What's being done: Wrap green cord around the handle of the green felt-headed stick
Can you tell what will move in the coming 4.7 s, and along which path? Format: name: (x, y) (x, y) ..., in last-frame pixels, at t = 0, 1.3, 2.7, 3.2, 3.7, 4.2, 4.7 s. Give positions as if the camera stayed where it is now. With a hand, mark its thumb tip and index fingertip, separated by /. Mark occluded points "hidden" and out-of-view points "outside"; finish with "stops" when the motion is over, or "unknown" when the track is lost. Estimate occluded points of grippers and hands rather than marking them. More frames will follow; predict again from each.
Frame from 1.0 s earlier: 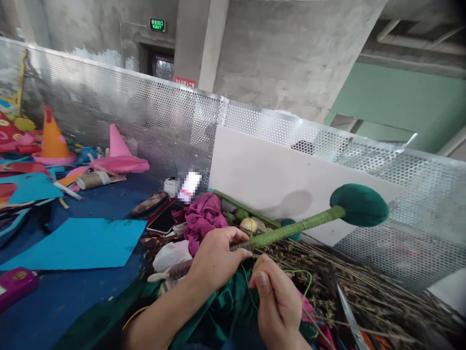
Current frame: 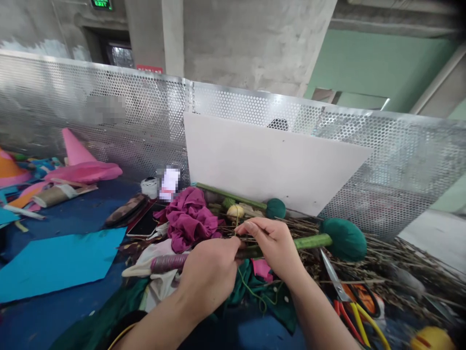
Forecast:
green felt-headed stick: (300, 243) (272, 218) (271, 199) (279, 208) (287, 208) (272, 196) (276, 208)
thin green cord: (249, 290) (244, 284) (235, 286) (242, 282) (244, 282) (237, 280) (233, 284)
left hand: (232, 257)/(238, 253) (215, 241)/(222, 234) (228, 240)/(228, 214) (232, 243)/(240, 233) (237, 242)/(241, 242) (230, 233)/(236, 226) (230, 237)/(236, 228)
right hand: (245, 222)/(238, 236) (315, 199)/(310, 198) (263, 213)/(255, 234) (252, 212)/(260, 234) (259, 211)/(265, 233) (254, 228)/(254, 252) (254, 235)/(251, 260)

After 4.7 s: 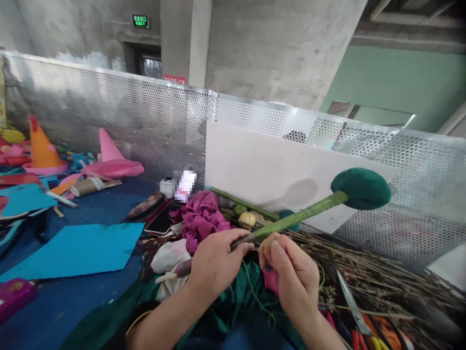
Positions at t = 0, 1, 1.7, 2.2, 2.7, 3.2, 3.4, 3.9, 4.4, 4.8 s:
green felt-headed stick: (294, 219) (322, 256) (283, 247) (270, 231) (282, 232) (283, 202) (276, 200) (289, 206) (289, 227) (309, 241)
thin green cord: (252, 290) (266, 298) (263, 297) (256, 296) (252, 292) (245, 287) (240, 282) (242, 282) (247, 292) (255, 294)
left hand: (246, 243)/(251, 235) (251, 258)/(256, 253) (242, 246)/(253, 242) (222, 233)/(229, 226) (225, 244)/(236, 241) (237, 234)/(241, 224) (237, 232)/(241, 224) (241, 240)/(245, 232) (241, 245)/(247, 241) (247, 252)/(250, 253)
right hand: (274, 243)/(270, 269) (266, 232)/(262, 246) (286, 232)/(290, 245) (369, 229)/(366, 230) unknown

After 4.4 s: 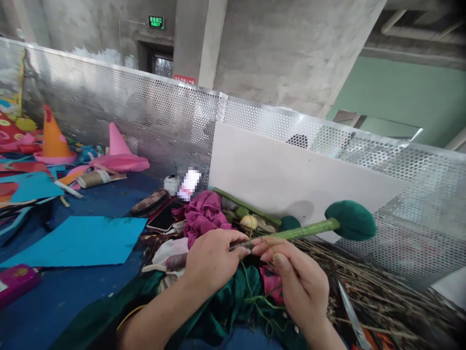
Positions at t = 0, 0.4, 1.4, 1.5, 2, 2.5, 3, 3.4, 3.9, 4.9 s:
green felt-headed stick: (294, 233) (314, 249) (321, 271) (321, 268) (273, 230) (291, 227) (290, 207) (295, 213) (295, 222) (319, 269)
thin green cord: (252, 296) (259, 298) (265, 304) (265, 302) (254, 299) (254, 303) (248, 293) (248, 290) (249, 292) (260, 302)
left hand: (245, 248)/(250, 244) (250, 255)/(253, 256) (252, 260)/(265, 259) (251, 259)/(263, 258) (225, 230)/(234, 223) (234, 240)/(238, 233) (242, 236)/(245, 227) (247, 242)/(252, 235) (246, 245)/(248, 235) (252, 259)/(262, 255)
right hand: (275, 254)/(263, 265) (272, 241)/(261, 249) (267, 231)/(260, 244) (270, 231)/(264, 246) (371, 233)/(363, 237) (337, 226)/(338, 233) (256, 251)/(251, 265) (267, 264)/(260, 288) (262, 271)/(253, 290) (266, 234)/(258, 247)

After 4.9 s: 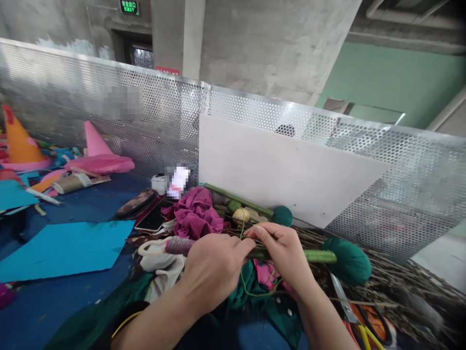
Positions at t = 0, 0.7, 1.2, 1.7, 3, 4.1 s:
green felt-headed stick: (306, 256) (275, 248) (263, 224) (278, 219) (282, 208) (307, 255)
thin green cord: (249, 294) (252, 294) (248, 294) (248, 293) (235, 285) (251, 292)
left hand: (241, 253)/(251, 248) (238, 247)/(250, 245) (212, 227)/(220, 220) (223, 237)/(230, 229) (236, 239)/(239, 232) (241, 253)/(247, 251)
right hand: (254, 227)/(246, 240) (266, 225)/(266, 244) (364, 218)/(358, 221) (318, 213)/(319, 214) (246, 264)/(241, 285) (254, 229)/(248, 242)

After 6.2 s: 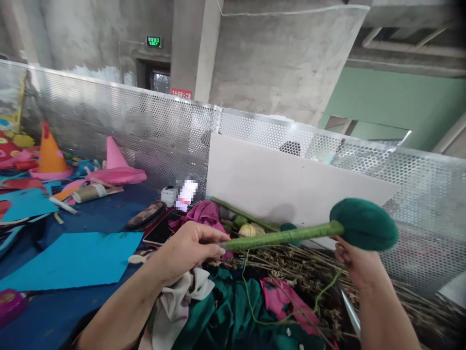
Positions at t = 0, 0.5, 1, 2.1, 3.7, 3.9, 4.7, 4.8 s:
green felt-headed stick: (281, 237) (290, 223) (291, 226) (313, 262) (288, 265) (291, 250) (289, 226) (292, 228)
thin green cord: (253, 317) (250, 309) (247, 304) (259, 311) (283, 247) (281, 277) (294, 272) (294, 273)
left hand: (227, 252)/(233, 246) (241, 252)/(247, 243) (246, 257)/(250, 251) (247, 270)/(249, 273) (228, 264)/(236, 255) (231, 261)/(241, 254) (242, 254)/(246, 245) (243, 256)/(248, 248)
right hand: (336, 233)/(336, 240) (237, 271)/(234, 277) (260, 277)/(254, 298) (266, 251)/(256, 262) (368, 231)/(353, 240) (332, 232)/(329, 241) (273, 283)/(257, 301) (270, 280)/(259, 302)

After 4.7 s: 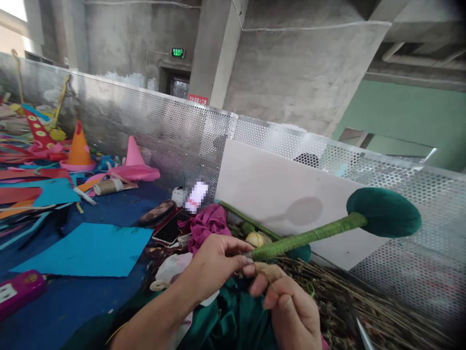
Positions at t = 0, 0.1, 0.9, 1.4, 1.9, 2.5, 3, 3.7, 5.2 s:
green felt-headed stick: (304, 238) (308, 241) (313, 269) (331, 292) (332, 295) (291, 265) (299, 259) (303, 229) (322, 275)
thin green cord: (312, 289) (311, 290) (262, 252) (265, 260) (265, 260) (309, 258) (316, 293) (264, 265) (272, 261)
left hand: (253, 262)/(256, 254) (254, 265)/(258, 256) (258, 277)/(260, 275) (254, 283)/(257, 291) (264, 286)/(273, 288) (238, 259)/(246, 253) (240, 261)/(245, 259) (255, 258)/(256, 252) (259, 282)/(262, 284)
right hand: (288, 297)/(269, 315) (284, 294)/(271, 316) (283, 278)/(271, 288) (276, 259)/(266, 268) (275, 256)/(267, 270) (399, 269)/(390, 267) (351, 246)/(349, 243) (277, 278)/(268, 294) (278, 272)/(269, 284)

